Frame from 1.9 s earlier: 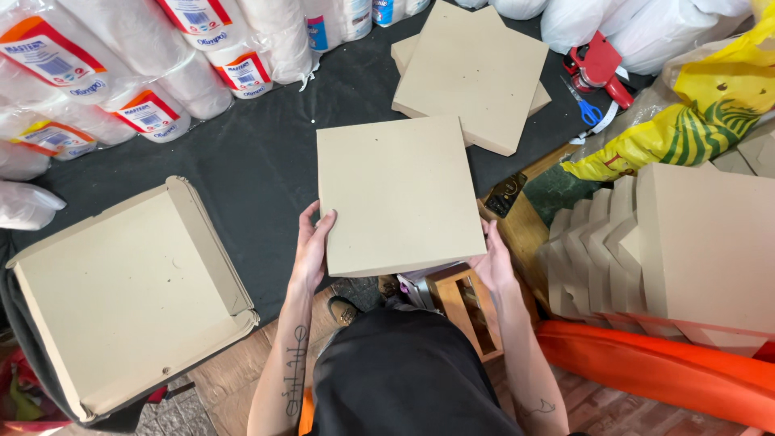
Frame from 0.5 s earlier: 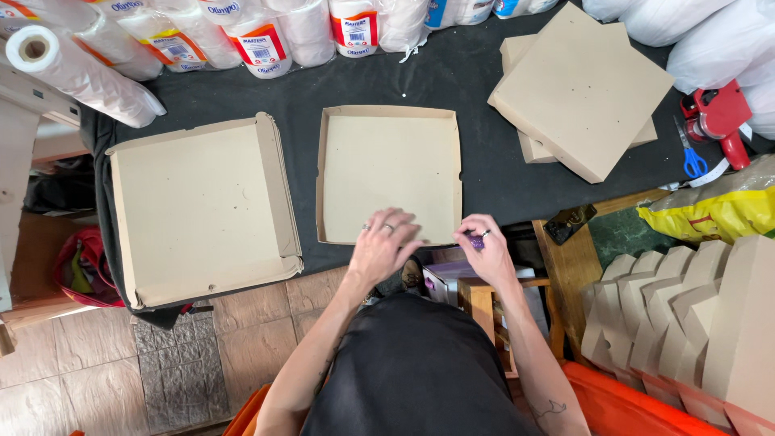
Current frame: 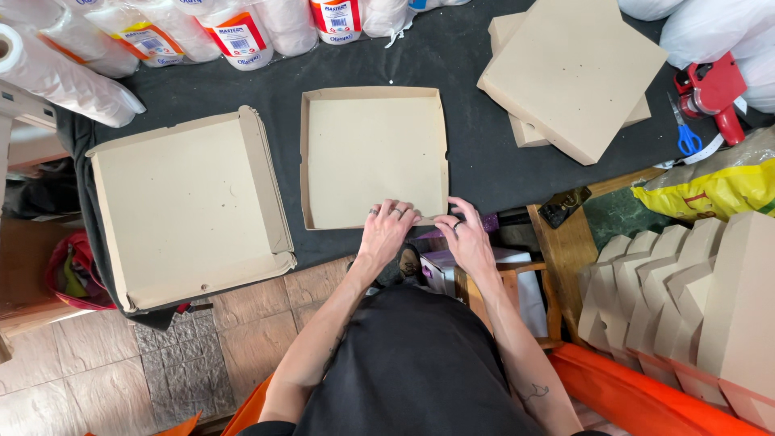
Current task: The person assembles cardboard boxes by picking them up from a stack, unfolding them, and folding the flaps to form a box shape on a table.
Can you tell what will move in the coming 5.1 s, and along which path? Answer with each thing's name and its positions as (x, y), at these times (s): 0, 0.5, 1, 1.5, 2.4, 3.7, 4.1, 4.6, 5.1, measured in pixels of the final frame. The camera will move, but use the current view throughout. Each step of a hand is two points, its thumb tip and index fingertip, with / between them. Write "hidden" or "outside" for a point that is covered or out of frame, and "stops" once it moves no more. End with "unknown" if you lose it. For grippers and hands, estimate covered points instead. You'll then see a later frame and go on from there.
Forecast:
square brown cardboard box tray: (374, 159) (379, 161) (381, 148) (378, 140) (384, 136) (382, 150) (387, 140) (383, 140) (381, 163)
left hand: (418, 217)/(410, 219) (317, 232)/(342, 204) (392, 237)/(374, 220) (411, 217)/(405, 217) (382, 232)/(368, 209) (316, 229)/(328, 198) (403, 225)/(389, 221) (413, 217)/(409, 218) (408, 250)/(405, 248)
right hand: (438, 224)/(437, 221) (465, 221)/(462, 219) (415, 239)/(414, 232) (428, 221)/(426, 218) (410, 243)/(410, 235) (452, 217)/(452, 210) (409, 243)/(410, 231) (431, 225)/(428, 222) (442, 231)/(465, 207)

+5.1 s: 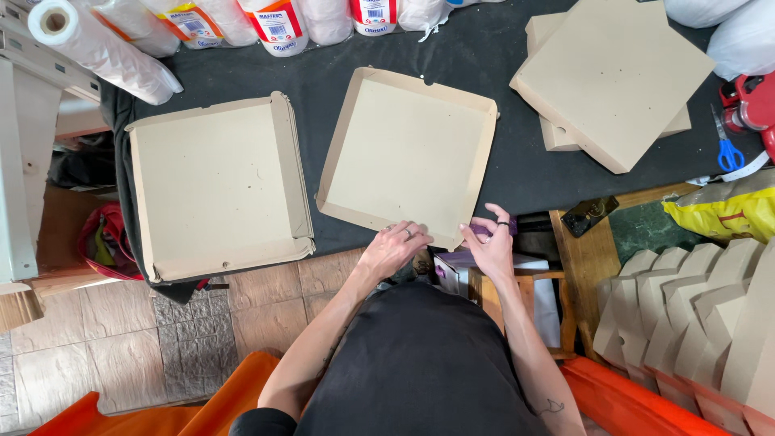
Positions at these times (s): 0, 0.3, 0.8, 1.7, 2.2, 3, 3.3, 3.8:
square brown cardboard box tray: (407, 156) (409, 157) (383, 163) (209, 193) (219, 187) (210, 192) (214, 193) (218, 187)
left hand: (428, 245)/(425, 243) (401, 242)/(393, 202) (347, 235)/(364, 204) (235, 245)/(224, 248) (235, 239)/(225, 240) (231, 251)/(241, 268) (212, 260)/(215, 274) (159, 268)/(152, 279)
right hand: (463, 229)/(489, 206) (477, 226)/(486, 197) (470, 197)/(467, 180) (433, 219)/(428, 202) stops

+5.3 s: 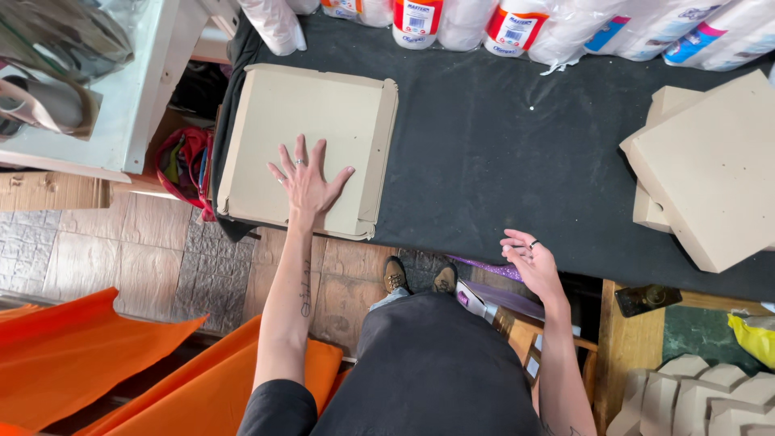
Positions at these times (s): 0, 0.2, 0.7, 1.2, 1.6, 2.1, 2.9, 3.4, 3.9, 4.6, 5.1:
square brown cardboard box tray: (719, 168) (719, 168) (719, 168) (703, 174) (596, 204) (529, 218) (489, 187) (480, 175) (481, 173) (488, 181) (495, 174)
left hand: (353, 169)/(322, 141) (355, 167)/(326, 140) (369, 177)/(351, 152) (501, 267)/(500, 236) (522, 204)/(513, 197) (465, 197)/(461, 196) (406, 195)/(417, 165) (432, 178)/(447, 164) (518, 247)/(506, 246) (405, 226)/(438, 211) (459, 257)/(445, 233)
right hand: (506, 250)/(506, 233) (515, 250)/(515, 234) (724, 249)/(719, 279) (674, 236)/(675, 250) (527, 285)/(540, 267) (623, 259)/(614, 272) (569, 227)/(585, 205) (546, 236)/(547, 223) (532, 260)/(531, 255) (559, 258)/(559, 255) (512, 259)/(517, 256)

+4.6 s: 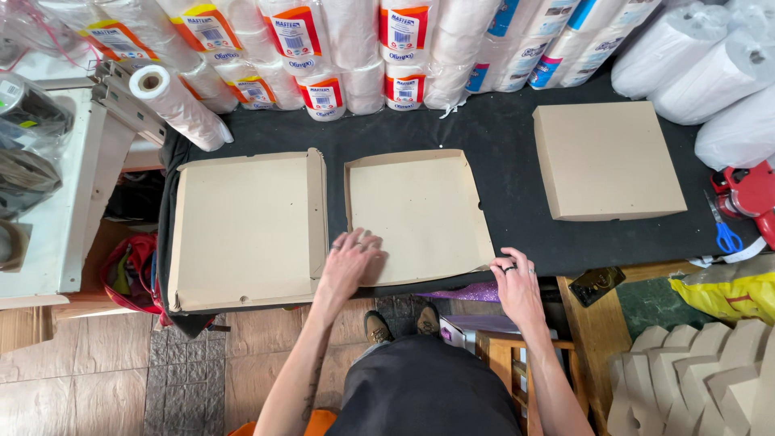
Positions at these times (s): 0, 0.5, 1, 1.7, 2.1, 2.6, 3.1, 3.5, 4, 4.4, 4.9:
square brown cardboard box tray: (417, 218) (420, 210) (390, 211) (393, 212) (413, 214) (418, 200) (419, 197) (428, 202) (437, 191) (412, 196) (411, 196)
left hand: (352, 276)/(378, 255) (407, 292)/(390, 274) (439, 271)/(432, 272) (439, 272)/(435, 274) (349, 278)/(372, 262) (429, 273)/(415, 268) (438, 266)/(432, 266) (368, 252)/(398, 239) (406, 273)/(392, 250) (445, 265)/(440, 264) (442, 261)/(441, 261)
right hand: (494, 269)/(494, 267) (452, 281)/(456, 277) (453, 278)/(457, 275) (452, 276)/(453, 274) (498, 262)/(498, 258) (440, 286)/(445, 281) (455, 274)/(455, 272) (494, 276)/(494, 273) (451, 283)/(447, 275) (460, 277)/(462, 270) (458, 267)/(463, 265)

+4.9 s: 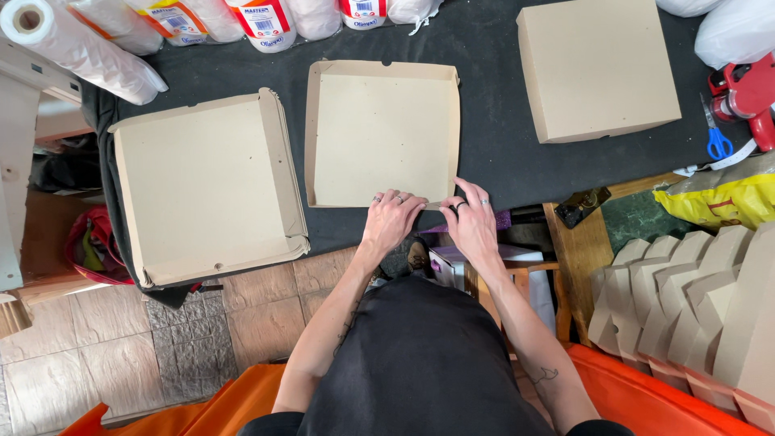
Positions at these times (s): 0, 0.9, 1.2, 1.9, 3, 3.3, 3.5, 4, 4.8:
square brown cardboard box tray: (383, 136) (383, 151) (245, 134) (203, 189) stops
left hand: (424, 205)/(423, 205) (347, 218)/(370, 194) (264, 236)/(267, 234) (223, 249)/(217, 267) (173, 276)/(187, 280) (174, 269)/(182, 277) (178, 266)/(171, 292) (261, 164)/(227, 146) (373, 236)/(379, 236)
right hand: (442, 209)/(446, 206) (462, 213)/(473, 185) (434, 211)/(447, 181) (430, 211)/(431, 193) (431, 211)/(430, 196) (431, 210)/(431, 196) (432, 210)/(432, 196) (437, 210)/(435, 200) (604, 123)/(599, 141)

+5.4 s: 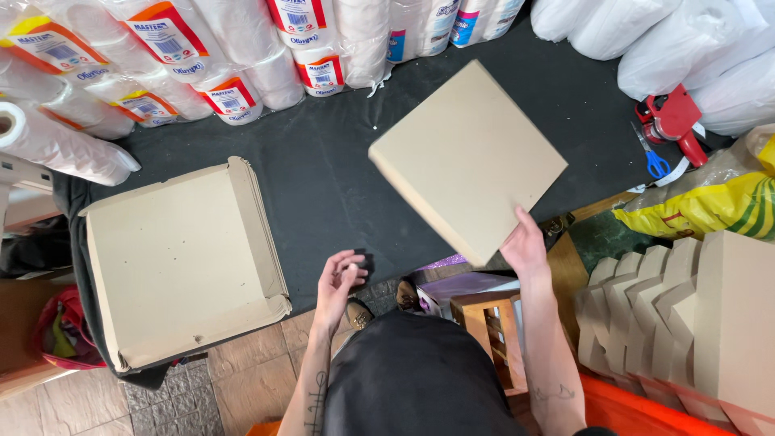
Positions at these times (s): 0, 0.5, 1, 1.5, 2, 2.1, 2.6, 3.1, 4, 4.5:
square brown cardboard box tray: (467, 161) (397, 257) (378, 210) (376, 207) (368, 190) (368, 189) (371, 189) (370, 186) (355, 177) (355, 179)
left hand: (354, 266)/(352, 252) (333, 245)/(336, 246) (293, 250)/(297, 222) (400, 269)/(395, 253) (388, 251)/(397, 246) (392, 250)/(398, 247) (391, 252)/(399, 250) (336, 270)/(330, 251) (398, 239)/(396, 239) (347, 255)/(376, 242)
right hand: (516, 202)/(505, 195) (462, 236)/(469, 236) (462, 223)/(456, 199) (444, 257)/(448, 246) (441, 250)/(437, 245) (439, 250)/(437, 246) (453, 244)/(450, 242) (417, 262)/(420, 247) (418, 245)/(415, 243) (431, 246)/(430, 242)

